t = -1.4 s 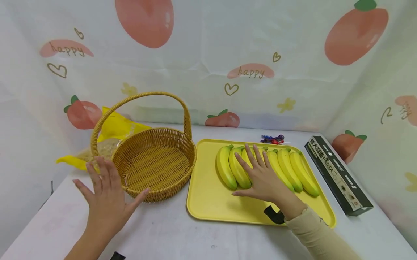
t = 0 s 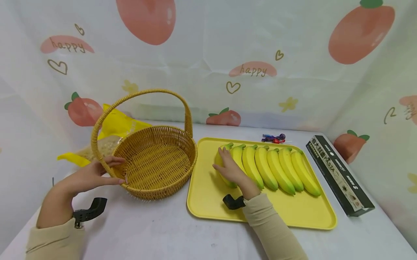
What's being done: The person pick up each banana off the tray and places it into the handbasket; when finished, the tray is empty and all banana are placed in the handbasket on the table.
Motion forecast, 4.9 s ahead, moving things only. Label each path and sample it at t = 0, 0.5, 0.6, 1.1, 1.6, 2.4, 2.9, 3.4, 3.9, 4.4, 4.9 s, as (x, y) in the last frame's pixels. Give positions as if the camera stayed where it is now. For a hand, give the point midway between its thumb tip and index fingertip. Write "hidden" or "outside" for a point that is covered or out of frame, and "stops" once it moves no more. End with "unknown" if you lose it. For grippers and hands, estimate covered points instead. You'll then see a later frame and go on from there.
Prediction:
yellow banana: (221, 165) (215, 164) (214, 164) (215, 161) (212, 155) (175, 156) (162, 156) (150, 157) (141, 166) (135, 172) (132, 173)
left hand: (120, 172) (120, 171) (120, 171) (121, 171) (121, 172) (121, 176) (118, 181) stops
right hand: (215, 157) (212, 161) (211, 161) (211, 159) (209, 158) (174, 160) (157, 158) (148, 163) (141, 168) (135, 174) (133, 176)

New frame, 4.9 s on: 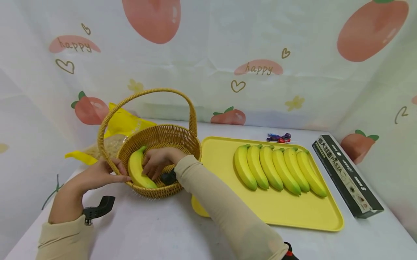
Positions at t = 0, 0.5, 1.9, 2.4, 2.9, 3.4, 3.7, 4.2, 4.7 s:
yellow banana: (242, 168) (242, 168) (242, 168) (239, 166) (234, 165) (231, 165) (230, 163) (224, 155) (204, 157)
right hand: (139, 175) (143, 161) (223, 159) (229, 161) (229, 164) (230, 165) (230, 164) (224, 160) (206, 162)

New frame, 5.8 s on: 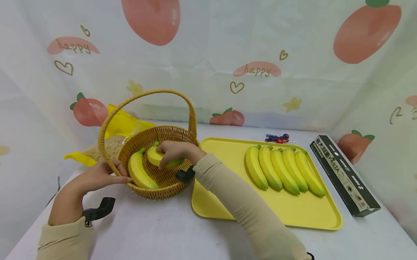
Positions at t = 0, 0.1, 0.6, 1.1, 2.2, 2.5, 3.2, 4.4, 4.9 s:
yellow banana: (159, 159) (157, 159) (152, 165) (151, 170) stops
yellow banana: (254, 168) (254, 168) (254, 168) (254, 168) (254, 168) (254, 168) (254, 168) (250, 165) (244, 162)
right hand: (157, 164) (155, 165) (153, 165) (152, 167) (183, 154) (208, 154) (243, 155) (246, 162) (245, 164)

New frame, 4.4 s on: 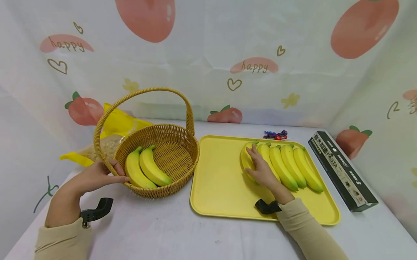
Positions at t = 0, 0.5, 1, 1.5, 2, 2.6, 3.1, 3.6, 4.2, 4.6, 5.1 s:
yellow banana: (248, 162) (242, 160) (241, 159) (235, 156) (215, 156) (183, 153) (170, 151) (164, 158) (164, 163) stops
right hand: (245, 160) (243, 162) (242, 162) (237, 161) (217, 161) (183, 154) (165, 156) (161, 158) (162, 161) (162, 153) (168, 149)

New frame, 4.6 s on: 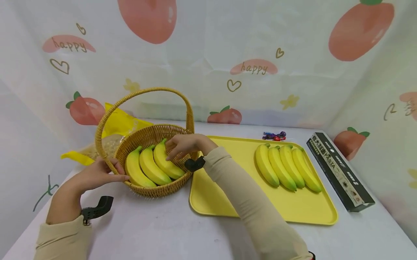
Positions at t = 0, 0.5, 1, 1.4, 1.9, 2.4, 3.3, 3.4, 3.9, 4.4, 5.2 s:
yellow banana: (264, 166) (264, 166) (264, 166) (264, 166) (264, 166) (264, 166) (255, 164) (253, 165) (250, 164) (244, 162) (223, 156)
right hand: (162, 153) (168, 148) (194, 144) (232, 137) (264, 150) (261, 156) (255, 163) (254, 165) (252, 166) (245, 167) (225, 160)

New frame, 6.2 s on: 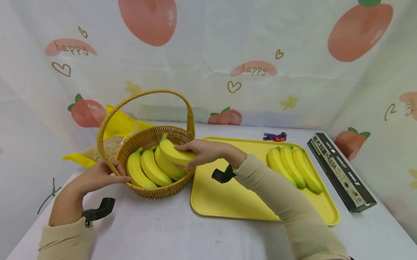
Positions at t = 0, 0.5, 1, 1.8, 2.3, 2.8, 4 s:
yellow banana: (175, 155) (152, 160) (137, 161) (131, 171) stops
left hand: (123, 180) (124, 168) (123, 163) (126, 166) stops
right hand: (178, 158) (153, 162) (134, 163) (131, 166) (150, 161) (188, 161) (256, 164)

